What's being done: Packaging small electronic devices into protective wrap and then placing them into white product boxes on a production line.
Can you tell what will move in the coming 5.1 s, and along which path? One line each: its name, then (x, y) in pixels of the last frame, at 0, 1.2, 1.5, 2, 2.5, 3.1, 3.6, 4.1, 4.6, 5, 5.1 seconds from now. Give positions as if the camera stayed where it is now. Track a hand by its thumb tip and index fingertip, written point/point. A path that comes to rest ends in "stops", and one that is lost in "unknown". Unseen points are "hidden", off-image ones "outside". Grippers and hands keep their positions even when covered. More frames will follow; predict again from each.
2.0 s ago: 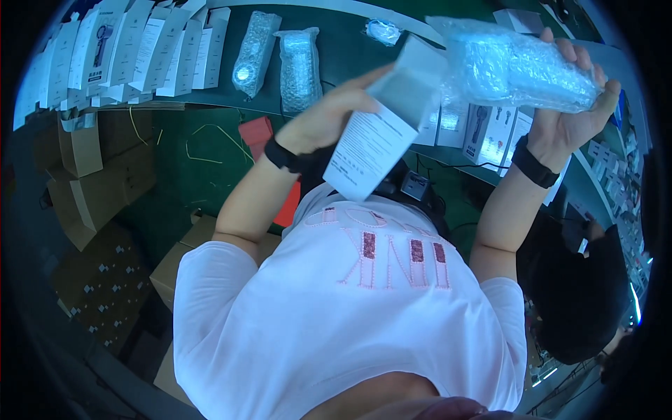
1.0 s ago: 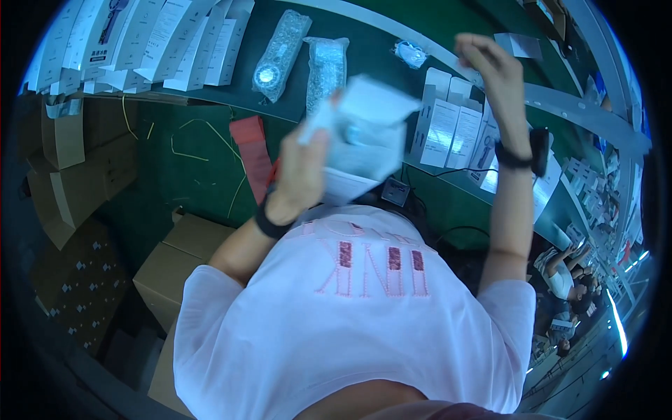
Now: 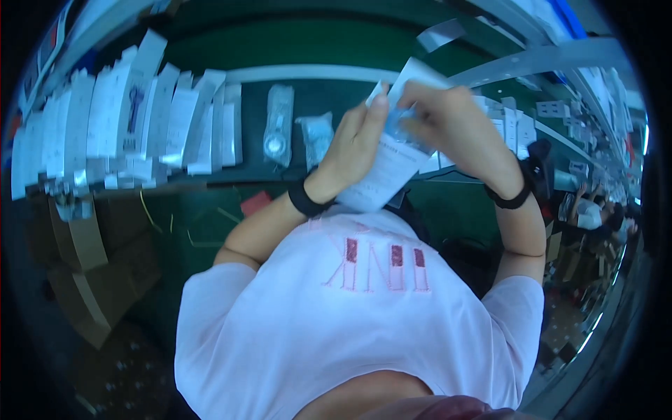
white product box: (391, 152) (414, 176) (434, 162) (572, 172) (539, 160) (544, 141) hidden hidden hidden hidden hidden
white product box: (441, 35) hidden hidden (408, 27) (402, 36) (364, 152) (348, 140) (361, 103) (364, 148) (356, 143) (356, 144)
bubble-wrapped handheld fan: (316, 139) (316, 139) (316, 139) (316, 139) (316, 139) (316, 139) (316, 139) (316, 139) (321, 138) (300, 128) (296, 123)
left hand: (377, 98)/(392, 103) (406, 169)/(407, 127) (423, 162)/(427, 133) (414, 39)/(383, 6) (403, 52)/(388, 21) (376, 128)/(351, 147) (350, 101)/(351, 122) (340, 154)/(296, 133) (333, 140)/(293, 124) (293, 111)/(299, 105) (267, 99)/(294, 91)
right hand: (408, 126)/(404, 109) (442, 158)/(426, 138) (430, 182)/(434, 139) (576, 173)/(586, 184) (542, 160)/(553, 167) (421, 128)/(422, 102) (365, 97)/(366, 102) (380, 102)/(375, 105) (382, 90)/(378, 108) (367, 97)/(367, 101) (372, 103)/(371, 91)

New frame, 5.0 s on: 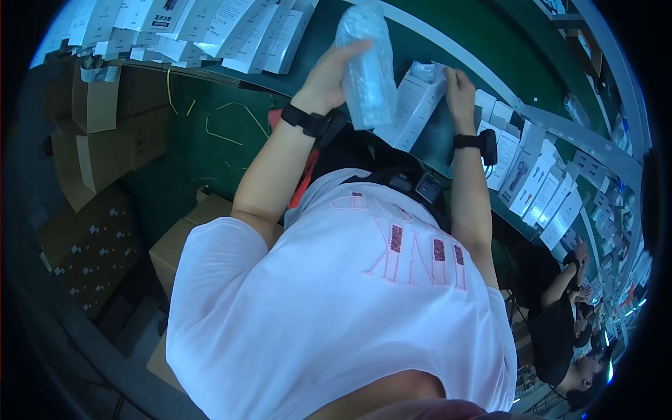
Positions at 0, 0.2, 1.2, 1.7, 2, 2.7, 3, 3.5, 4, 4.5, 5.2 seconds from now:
white product box: (414, 107) (421, 112) (421, 112) (434, 117) (416, 108) (400, 107) (414, 128) (387, 100) (345, 93) (390, 144) (410, 134)
bubble-wrapped handheld fan: (368, 65) (367, 58) (547, 123) (483, 116) (462, 98) (574, 89) (524, 68) (386, 95) (347, 58) hidden hidden
small plastic accessory bag: (425, 71) (425, 71) (441, 68) (446, 67) (427, 59) hidden hidden hidden (418, 69) (429, 116) (430, 125)
left hand: (367, 43)/(376, 40) (344, 19)/(379, 24) (432, 123)/(425, 112) (448, 123)/(414, 76) (421, 119)/(403, 83) (396, 91)/(414, 77) (409, 50)/(446, 75) (371, 76)/(381, 62) (316, 50)/(358, 75) (396, 67)/(424, 123) (406, 143)/(388, 52)
right hand: (448, 70)/(446, 73) (460, 81)/(464, 69) (570, 120)/(576, 113) (443, 76)/(456, 76) (439, 67)/(442, 68) (606, 63)/(594, 47) (611, 64)/(580, 24) (415, 115)/(403, 95) (427, 58)/(429, 58) (451, 118)/(436, 99) (492, 138)/(504, 74)

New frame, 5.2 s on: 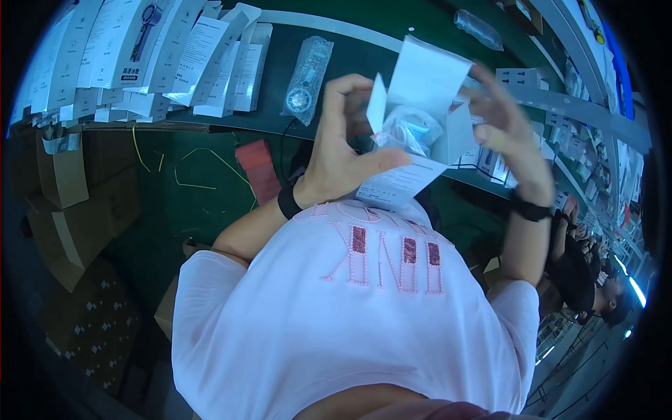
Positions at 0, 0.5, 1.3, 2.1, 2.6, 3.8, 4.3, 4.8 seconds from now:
white product box: (410, 147) (416, 161) (419, 156) (427, 156) (528, 174) (563, 186) (563, 186) hidden
white product box: (520, 80) (520, 80) (520, 80) (520, 80) (520, 80) (437, 114) (488, 144) (462, 133)
white product box: hidden hidden hidden hidden hidden (537, 97) (545, 99) (543, 179)
left hand: (405, 154)/(371, 74) (424, 142)/(411, 107) (426, 154)/(428, 96) (419, 143)/(431, 101) (502, 108)/(490, 56) (418, 108)/(405, 101) (477, 143)/(456, 114) (463, 132)/(434, 108)
right hand: (475, 133)/(469, 71) (451, 138)/(448, 107) (454, 136)/(441, 116) (437, 167)/(432, 121) (521, 193)/(549, 173) (540, 99)/(545, 95) (554, 100)/(561, 103) (551, 153)/(553, 145)

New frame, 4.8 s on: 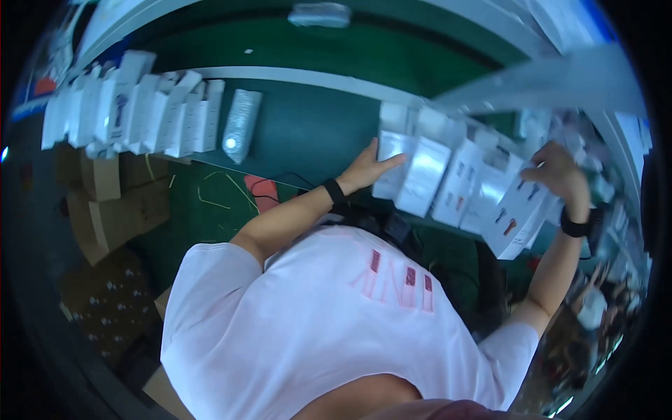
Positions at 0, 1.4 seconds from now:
white product box: (393, 161) (210, 184)
left hand: (401, 159)/(378, 135) (154, 111)/(176, 92)
right hand: (528, 174)/(535, 162) (211, 155)/(206, 122)

